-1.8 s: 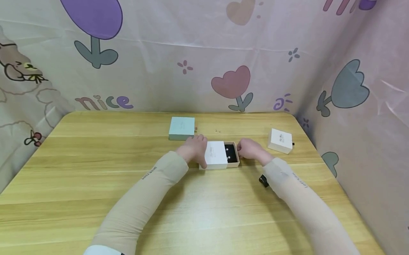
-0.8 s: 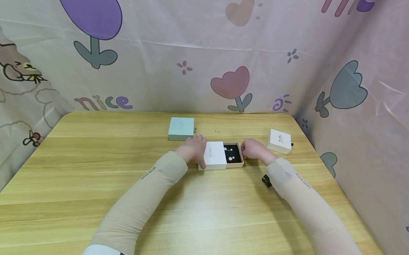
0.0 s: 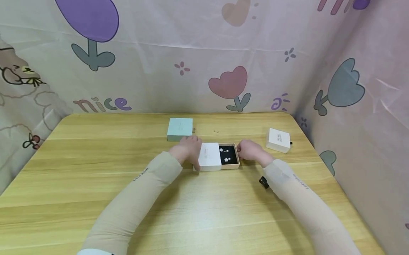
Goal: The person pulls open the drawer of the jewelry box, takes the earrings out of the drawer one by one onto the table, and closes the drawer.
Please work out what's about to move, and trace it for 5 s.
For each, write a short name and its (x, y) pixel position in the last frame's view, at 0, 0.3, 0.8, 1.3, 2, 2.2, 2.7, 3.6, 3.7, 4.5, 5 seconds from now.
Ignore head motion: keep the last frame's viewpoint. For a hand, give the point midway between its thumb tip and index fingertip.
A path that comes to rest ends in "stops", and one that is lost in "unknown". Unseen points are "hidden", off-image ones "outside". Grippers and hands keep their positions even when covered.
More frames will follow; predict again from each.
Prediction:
white flower earring: (224, 150) (224, 150) (224, 150) (220, 150) (218, 150) (218, 149) (223, 145) (225, 125) (225, 126) (223, 130) (223, 131)
left hand: (197, 157) (208, 156) stops
right hand: (237, 157) (236, 158) (234, 156) (220, 151) (220, 152) (221, 152) (222, 143) (224, 125) (224, 126) (223, 129) (223, 131)

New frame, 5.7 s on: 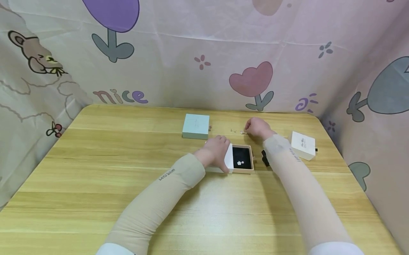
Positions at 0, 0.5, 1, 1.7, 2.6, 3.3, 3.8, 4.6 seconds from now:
white flower earring: (240, 163) (240, 163) (240, 163) (240, 163) (247, 136) (251, 129) (248, 132) (247, 134)
right hand: (244, 131) (243, 136) (238, 161) (239, 163) (246, 136) (249, 128) (248, 131) (247, 134)

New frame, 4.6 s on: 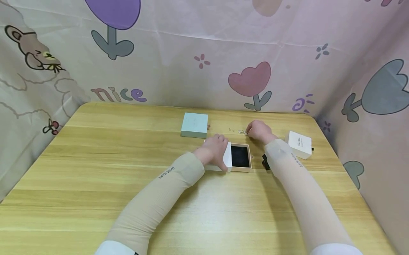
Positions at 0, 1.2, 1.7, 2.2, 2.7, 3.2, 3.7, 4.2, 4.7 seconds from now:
left hand: (223, 156) (224, 156) (217, 156) (212, 157) stops
right hand: (245, 133) (243, 156) (244, 157) (243, 156) (238, 156) (231, 156) (233, 156) (231, 156) (226, 156)

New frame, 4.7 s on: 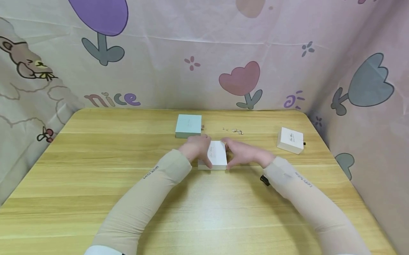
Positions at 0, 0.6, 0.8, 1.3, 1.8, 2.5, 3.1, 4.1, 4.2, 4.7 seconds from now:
white jewelry box with tan drawer: (215, 154) (204, 155) (197, 153) (189, 149) (187, 145) stops
white jewelry box with black pull tab: (290, 140) (290, 140) (290, 140) (290, 140) (290, 140) (291, 137) (283, 138) (270, 140) (267, 141) (261, 142)
left hand: (206, 155) (196, 156) (188, 155) (180, 150) (178, 148) (183, 135) (187, 138) (187, 141) stops
right hand: (219, 155) (226, 153) (233, 150) (238, 149) (241, 148) (275, 143) (273, 144) (269, 141) (266, 140) (264, 142)

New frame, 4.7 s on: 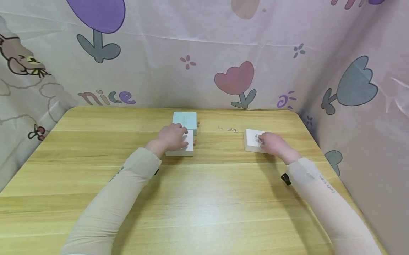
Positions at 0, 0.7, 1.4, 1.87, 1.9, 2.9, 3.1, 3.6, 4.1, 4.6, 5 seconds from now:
white jewelry box with black pull tab: (255, 140) (228, 146) (221, 147) (223, 148) (223, 148) (224, 146) stops
left hand: (182, 139) (200, 141) (213, 148) (213, 148) (213, 148) (217, 149) (218, 149) (216, 149) (217, 148) (225, 146) (226, 146)
right hand: (258, 140) (230, 146) (221, 148) (231, 142) (231, 143) (231, 148) (234, 148) (237, 149) (239, 149) (239, 149) (235, 139)

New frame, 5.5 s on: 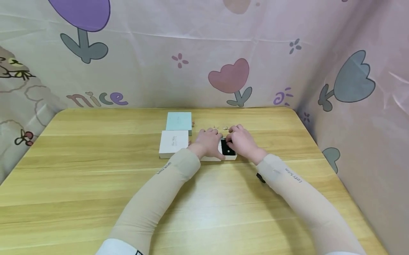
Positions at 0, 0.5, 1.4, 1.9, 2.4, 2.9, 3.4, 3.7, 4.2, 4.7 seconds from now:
small pearl stud earring: (228, 142) (229, 140) (239, 130) stops
small pearl stud earring: (229, 150) (229, 150) (229, 150) (229, 150) (229, 150) (229, 150) (228, 150) (227, 150) (237, 127) (245, 126)
right hand: (224, 143) (228, 139) (238, 129) (236, 131) (240, 128) (226, 148) (226, 152) (227, 152) (235, 128) (243, 126)

